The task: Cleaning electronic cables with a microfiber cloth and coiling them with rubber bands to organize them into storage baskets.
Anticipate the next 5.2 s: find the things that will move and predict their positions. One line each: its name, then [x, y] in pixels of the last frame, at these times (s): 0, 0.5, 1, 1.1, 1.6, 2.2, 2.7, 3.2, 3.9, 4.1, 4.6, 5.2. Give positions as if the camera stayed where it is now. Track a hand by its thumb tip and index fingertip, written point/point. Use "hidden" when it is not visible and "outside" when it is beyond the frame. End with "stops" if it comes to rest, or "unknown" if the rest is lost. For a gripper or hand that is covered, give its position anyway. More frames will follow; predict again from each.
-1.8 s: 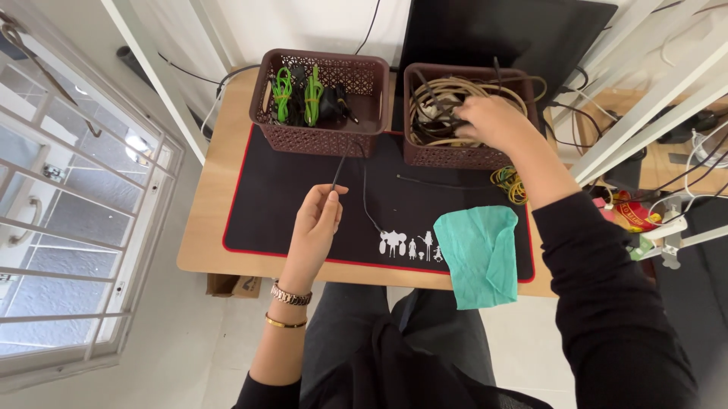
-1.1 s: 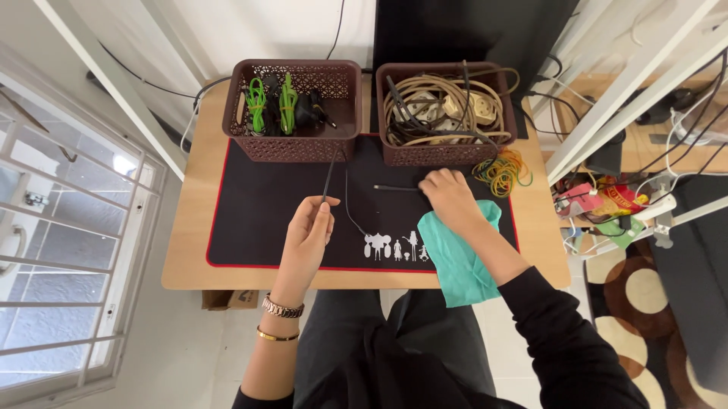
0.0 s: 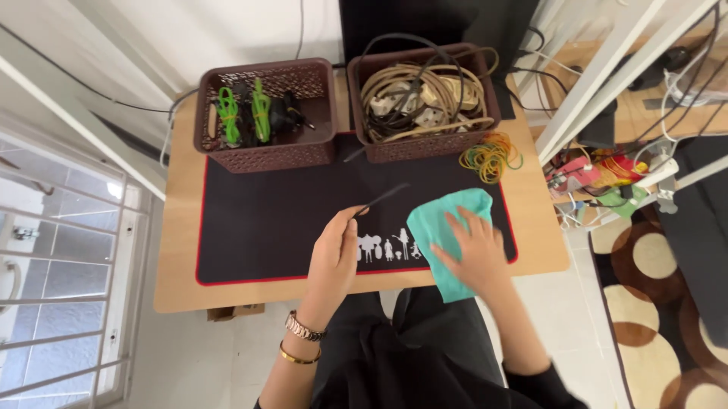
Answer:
teal microfiber cloth: [449, 236] [431, 231] [404, 233] [399, 228] [414, 213] [420, 203] [412, 210] [426, 197] [343, 243] [359, 248] [430, 216] [422, 225]
thin black cable: [381, 199] hidden hidden hidden [358, 205] [379, 186] [380, 188] [367, 171] [326, 157] [322, 226] [278, 226] [336, 244]
left hand: [355, 222]/[364, 211] [402, 243]/[399, 244] [366, 228]/[367, 223] [364, 225]/[365, 221] [325, 215]/[331, 217] [355, 193]/[357, 207] [351, 189]/[348, 197] [331, 177]/[342, 192] [313, 177]/[329, 185] [273, 176]/[287, 184] [252, 183]/[270, 191] [289, 206]/[316, 216]
right hand: [436, 239]/[445, 216] [432, 233]/[427, 211] [377, 233]/[386, 222] [388, 229]/[389, 221] [413, 202]/[424, 204] [428, 188]/[435, 187] [420, 188]/[429, 192] [439, 175]/[434, 177] [352, 225]/[355, 222] [370, 244]/[370, 235] [438, 210]/[435, 196] [365, 267]/[359, 245]

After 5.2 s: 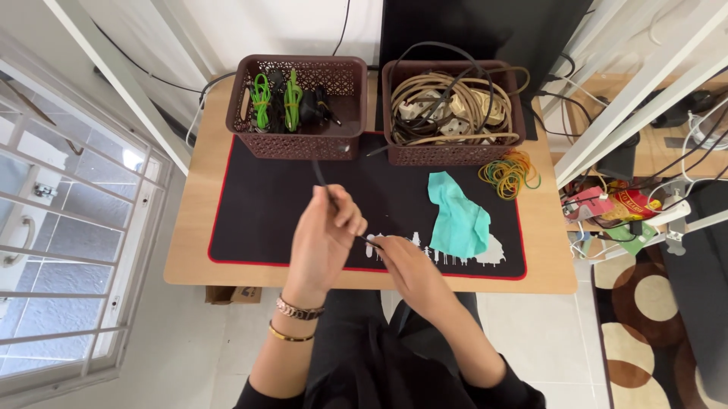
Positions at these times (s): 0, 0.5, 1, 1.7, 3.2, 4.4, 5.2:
thin black cable: [355, 231] [360, 260] [416, 225] [401, 206] [394, 205] [385, 214] [376, 201]
green rubber band: hidden hidden hidden hidden hidden [508, 197] [544, 182]
left hand: [317, 187]/[341, 200] [267, 173]/[297, 189] [401, 257]/[408, 270] [379, 223]/[387, 228] [399, 209]/[408, 221] [368, 209]/[384, 220] [379, 216]/[392, 211]
right hand: [379, 259]/[376, 237] [444, 288]/[429, 261] [449, 219]/[456, 211] [438, 215]/[437, 212] [422, 225]/[403, 203] [507, 203]/[509, 198] [549, 179]/[565, 174]

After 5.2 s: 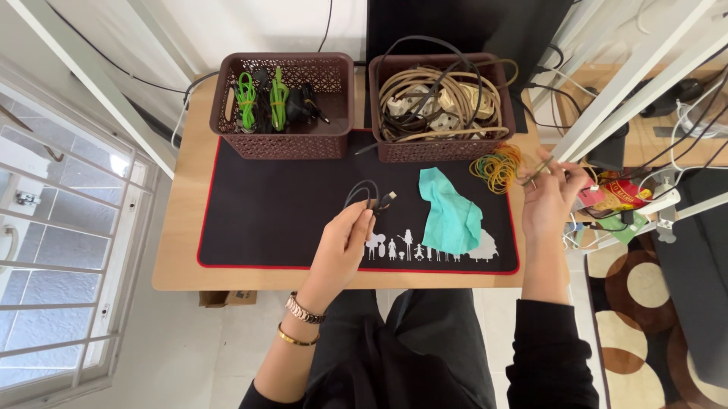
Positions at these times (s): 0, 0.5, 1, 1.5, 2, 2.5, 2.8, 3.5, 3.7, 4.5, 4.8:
thin black cable: [366, 198] [405, 211] [410, 227] [410, 225] [408, 236] [409, 236] [408, 228] [398, 233] [401, 231] [360, 206] [358, 212]
green rubber band: [538, 172] [447, 213] [411, 240] [413, 235] [409, 241] [410, 234] [408, 227] hidden hidden [400, 226] [396, 228]
left hand: [370, 213]/[383, 207] [412, 234]/[417, 223] [411, 251]/[411, 239] [405, 237]/[397, 224] [402, 265]/[396, 209] [404, 253]/[403, 218] [398, 235]/[399, 213] [411, 260]/[403, 203] [411, 254]/[406, 203] [376, 218]/[358, 214] [377, 220]/[360, 216]
right hand: [543, 168]/[559, 163] [440, 240]/[487, 179] [411, 259]/[407, 220] [408, 249]/[410, 223] [412, 253]/[407, 233] [412, 253]/[410, 218] [414, 236]/[412, 207] [404, 235]/[388, 214] [409, 236]/[394, 208] [457, 224]/[437, 247] [466, 225]/[460, 246]

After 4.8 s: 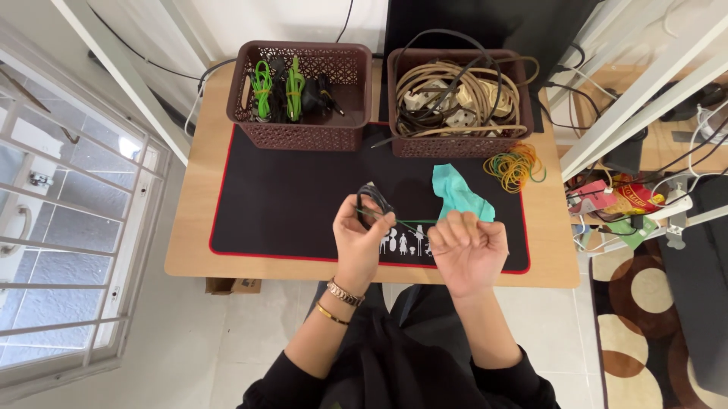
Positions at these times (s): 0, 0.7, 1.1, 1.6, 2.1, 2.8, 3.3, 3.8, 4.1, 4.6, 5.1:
thin black cable: [373, 206] [429, 215] [420, 243] [384, 221] [278, 66] [283, 67] [278, 73] [278, 73] [278, 73] [278, 73] hidden
long flat black cable: [478, 53] [478, 53] [478, 53] [478, 53] [478, 53] [478, 53] [478, 53] [470, 72] [490, 8] [465, 36] [390, 179]
green rubber band: [412, 223] [442, 214] [421, 234] [382, 220] [275, 59] hidden hidden hidden hidden hidden hidden
left hand: [392, 214]/[375, 209] [415, 221]/[428, 202] [415, 241]/[419, 233] [366, 215]/[371, 207] [264, 65]/[263, 60] [286, 75]/[284, 68] [358, 196]/[346, 179] [356, 195]/[345, 181] [357, 198]/[346, 183] [362, 198]/[355, 188] [353, 215]/[365, 195]
right hand: [483, 224]/[477, 245] [442, 221]/[450, 183] [423, 245]/[418, 229] [417, 235]/[425, 207] [405, 250]/[422, 220] [409, 248]/[420, 223] [509, 135]/[515, 116] [470, 96]/[475, 71] outside/[515, 13] [504, 60]/[485, 66] [426, 180]/[415, 177]

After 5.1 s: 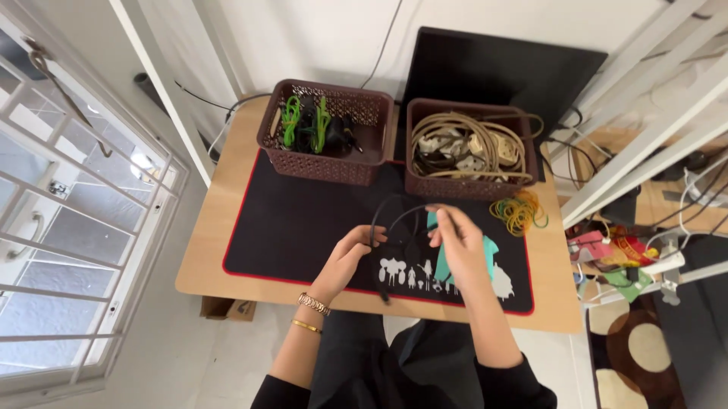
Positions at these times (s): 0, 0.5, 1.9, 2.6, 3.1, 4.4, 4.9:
long flat black cable: [404, 212] [407, 189] [410, 241] [415, 244] [475, 239] [419, 239] [373, 242]
left hand: [364, 244]/[377, 226] [374, 221]/[383, 209] [303, 171]/[309, 135] [304, 170]/[297, 136] [397, 236]/[409, 204] [378, 206]/[413, 193] [245, 171]/[259, 142]
right hand: [436, 216]/[425, 212] [451, 270]/[454, 218] [430, 273]/[431, 259] [476, 265]/[474, 286] [535, 249]/[519, 249] [412, 270]/[421, 242] [468, 313]/[468, 294]

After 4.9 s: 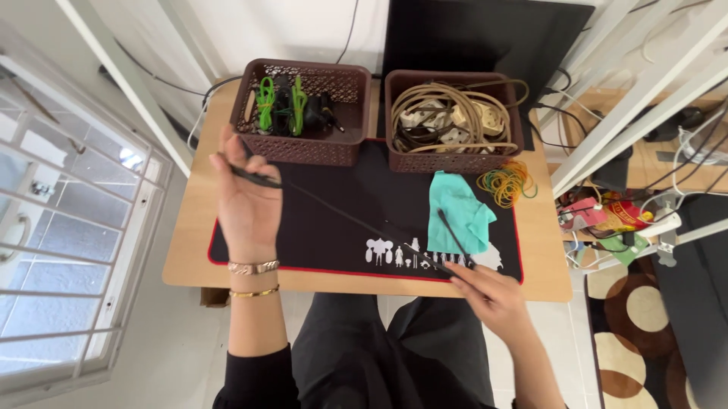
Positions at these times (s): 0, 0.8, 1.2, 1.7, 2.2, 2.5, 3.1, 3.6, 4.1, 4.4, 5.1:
long flat black cable: [347, 217] [430, 220] [442, 203] [397, 217] [361, 191] [365, 209] [363, 220] [356, 223] [396, 232] [406, 239] [387, 192]
left hand: [210, 155]/[223, 123] [405, 228]/[406, 193] [416, 246]/[441, 255] [371, 202]/[405, 219] [304, 160]/[320, 169] [297, 155]/[310, 166] [303, 164]/[309, 162] [313, 170]/[320, 173] [394, 221]/[399, 228] [402, 235]/[409, 245] [373, 210]/[386, 227]
right hand: [452, 281]/[451, 262] [482, 204]/[481, 194] [479, 171]/[481, 168] [421, 228]/[419, 236] [393, 269]/[395, 262] [420, 263]/[414, 267] [443, 278]/[440, 287] [435, 282]/[439, 288] [453, 236]/[455, 244] [454, 225]/[454, 238] [447, 242]/[451, 244]

